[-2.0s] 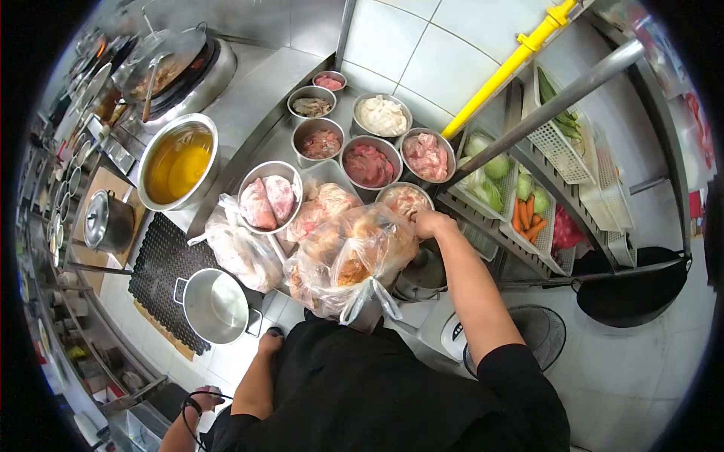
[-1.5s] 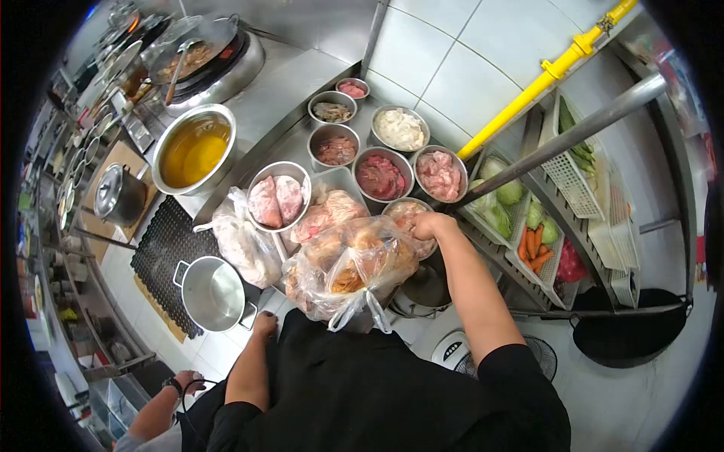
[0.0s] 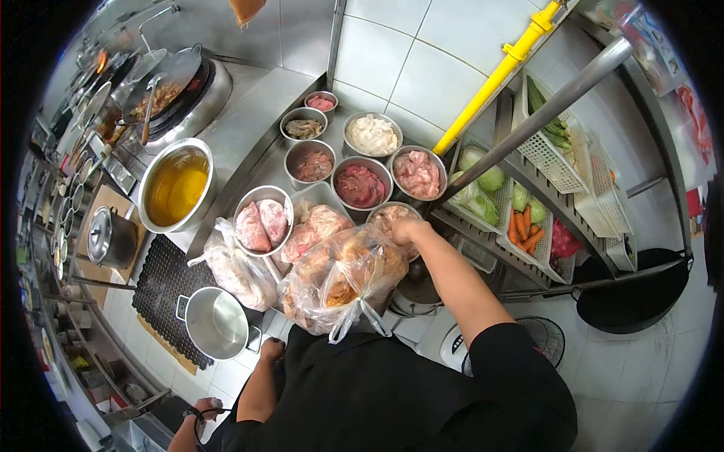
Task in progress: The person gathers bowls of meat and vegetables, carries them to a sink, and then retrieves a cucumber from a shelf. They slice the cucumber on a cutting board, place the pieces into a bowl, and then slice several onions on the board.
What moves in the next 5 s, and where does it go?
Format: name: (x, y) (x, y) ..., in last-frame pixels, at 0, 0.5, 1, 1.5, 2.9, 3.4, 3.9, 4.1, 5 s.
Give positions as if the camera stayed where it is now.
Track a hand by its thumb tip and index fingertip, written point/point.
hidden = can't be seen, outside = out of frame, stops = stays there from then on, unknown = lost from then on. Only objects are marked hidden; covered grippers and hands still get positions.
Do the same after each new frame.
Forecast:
steel bowl of pale pink sliced meat: (393, 221) (394, 224) (394, 232) (398, 223) (229, 327) (236, 373) (250, 382) (255, 380) (258, 402)
steel bowl of white food pieces: (372, 136) (372, 136) (372, 136) (372, 136) (372, 134) (367, 112) (428, 195) (415, 220) (397, 225)
left hand: (283, 340)/(282, 340) (283, 340)/(279, 339) (286, 334)/(284, 334) (247, 321)/(249, 327) (223, 356)/(214, 325) (240, 399)/(232, 381) (254, 406)/(253, 391) (260, 408)/(258, 393) (267, 431)/(262, 411)
right hand: (390, 238)/(394, 225) (412, 241)/(407, 231) (420, 239)/(422, 247) (427, 225)/(430, 232) (394, 136)/(401, 136) (387, 108)/(389, 111) (464, 203)/(458, 204) (440, 230)/(435, 229) (430, 209)/(438, 193)

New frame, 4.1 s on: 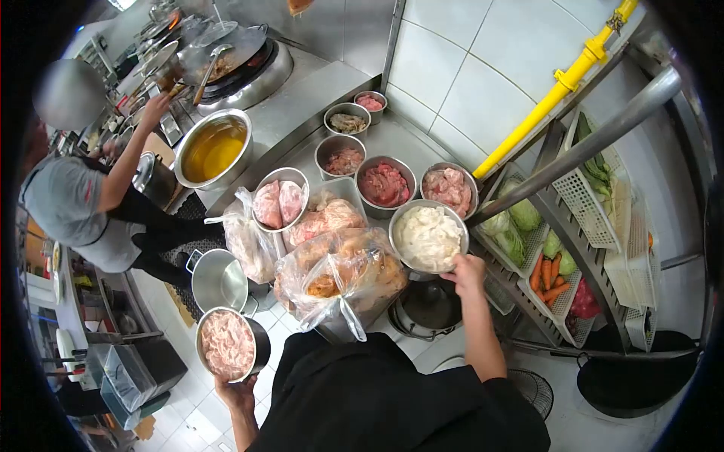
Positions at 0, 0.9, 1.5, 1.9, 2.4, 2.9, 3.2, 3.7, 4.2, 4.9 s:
steel bowl of pale pink sliced meat: (230, 344) (224, 367) (184, 427) outside outside outside outside outside outside hidden
steel bowl of white food pieces: (429, 237) (410, 238) hidden hidden hidden hidden hidden hidden hidden hidden
left hand: (221, 368)/(226, 355) (219, 391)/(224, 373) (191, 446)/(190, 433) outside outside outside outside outside unknown
right hand: (452, 254)/(448, 252) (447, 230)/(460, 215) (264, 248)/(289, 248) (170, 298)/(179, 287) (95, 343)/(97, 336) (125, 369)/(126, 366) (118, 382)/(120, 381) (72, 385)/(68, 378) (73, 387)/(72, 385) (96, 399)/(95, 397)

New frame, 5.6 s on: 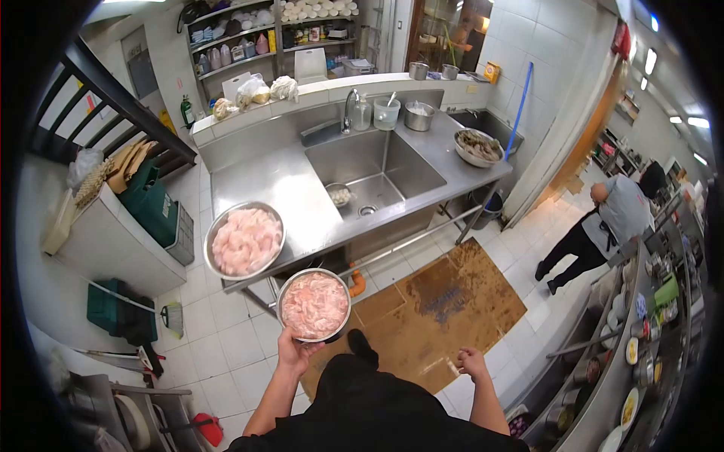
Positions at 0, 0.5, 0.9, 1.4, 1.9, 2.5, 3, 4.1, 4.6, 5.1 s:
steel bowl of pale pink sliced meat: (315, 305) (319, 232) (320, 228) (319, 230) (321, 216) (366, 242) (515, 312) (566, 214) (565, 210) (585, 204)
left hand: (296, 325)/(306, 314) (311, 244)/(310, 242) (327, 237)/(324, 240) (334, 238)/(324, 245) (336, 220)/(327, 227) (386, 250)/(371, 252) (529, 300)/(523, 320) (565, 209)/(562, 216) (567, 207)/(560, 211) (585, 202)/(583, 205)
right hand: (460, 351)/(458, 346) (409, 218)/(407, 218) (353, 131)/(358, 128) (346, 150)/(349, 155) (350, 134)/(348, 135) (378, 185)/(375, 181) (402, 209)/(392, 202) (591, 348)/(590, 351) (600, 301)/(597, 305) (610, 287)/(608, 288)

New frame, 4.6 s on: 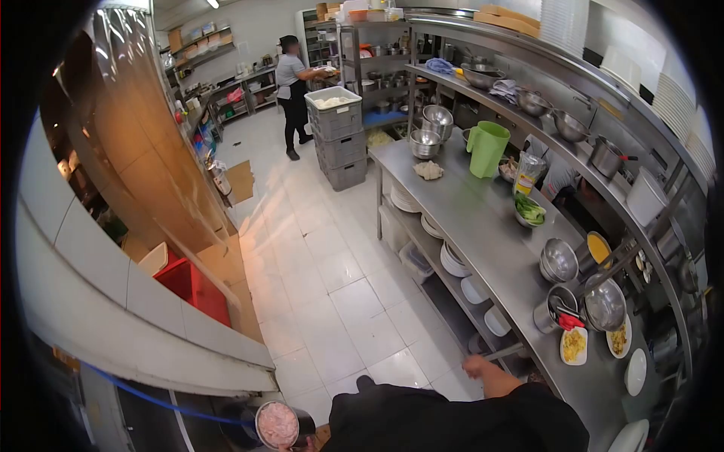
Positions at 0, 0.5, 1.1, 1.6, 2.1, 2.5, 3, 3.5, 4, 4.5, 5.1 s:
steel bowl of pale pink sliced meat: (281, 425) (267, 323) (275, 226) (305, 154) (351, 114) (376, 112) (392, 103) (392, 108) (394, 102) stops
left hand: (279, 432)/(281, 429) (265, 336)/(267, 332) (269, 232)/(271, 236) (295, 159)/(300, 163) (340, 119)/(344, 122) (365, 114)/(369, 119) (373, 91)/(377, 90) (370, 89)/(374, 87) (371, 96)/(373, 95) stops
right hand: (462, 367)/(464, 370) (441, 313)/(440, 319) (386, 214)/(389, 219) (359, 160)/(360, 164) (360, 120)/(362, 126) (381, 120)/(379, 123) (393, 112)/(394, 114) (396, 114)/(396, 116) (393, 105)/(392, 105) (403, 108)/(403, 111) (409, 136)/(411, 141)

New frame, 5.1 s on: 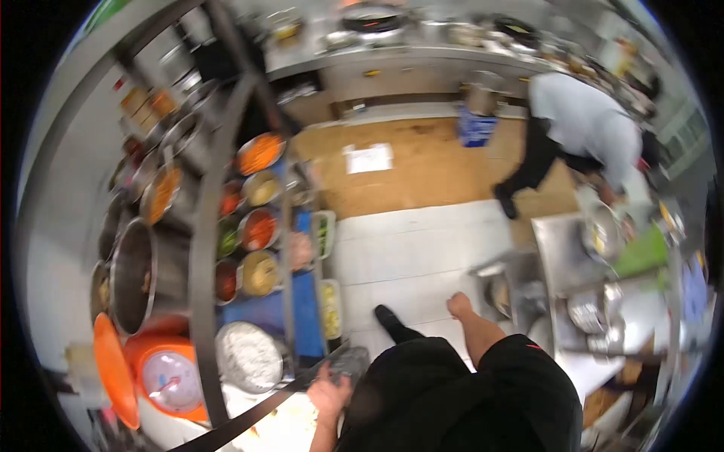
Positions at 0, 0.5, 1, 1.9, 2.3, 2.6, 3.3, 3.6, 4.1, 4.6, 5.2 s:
left hand: (343, 375)/(326, 360) (352, 384)/(335, 368) (514, 424)/(526, 403) (616, 423)/(625, 412) (645, 408)/(651, 401) (625, 373)/(623, 366) (647, 352)/(643, 350) (671, 326)/(669, 320) (671, 321)/(668, 320) (675, 312)/(673, 304) (691, 288)/(690, 286)
right hand: (448, 299)/(452, 298) (510, 396)/(511, 396) (535, 451)/(535, 448) outside outside outside (652, 395)/(652, 394) (649, 402)/(648, 405) (680, 358)/(676, 359) (683, 338)/(679, 342) (688, 333)/(685, 337)

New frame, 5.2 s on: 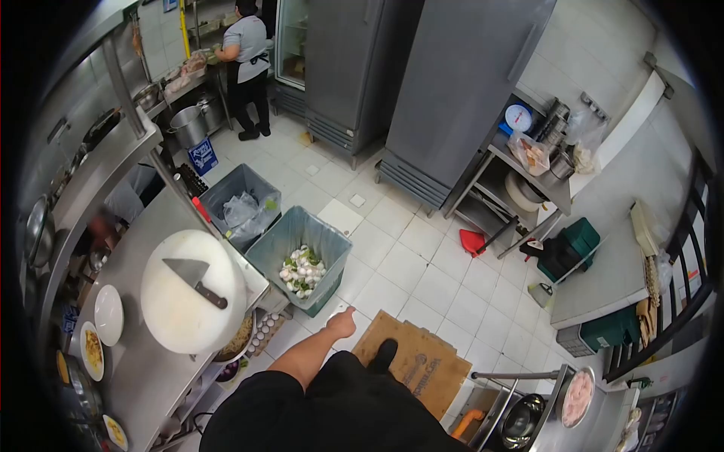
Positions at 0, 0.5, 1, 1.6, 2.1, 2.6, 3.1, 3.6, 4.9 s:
left hand: (346, 319)/(349, 307) (311, 295)/(292, 297) (339, 285)/(317, 297) (323, 170)/(309, 175) (301, 195)/(290, 211) (299, 189)/(296, 200) (261, 163)/(250, 173) (333, 198)/(326, 215) (439, 344)/(443, 359)
right hand: (434, 414)/(428, 423) (468, 308)/(469, 318) (426, 191)/(424, 200) (426, 187)/(428, 189) (366, 131)/(367, 134) (330, 122)/(331, 126) (325, 120)/(328, 122) (355, 139)/(358, 140) (352, 261)/(350, 261)

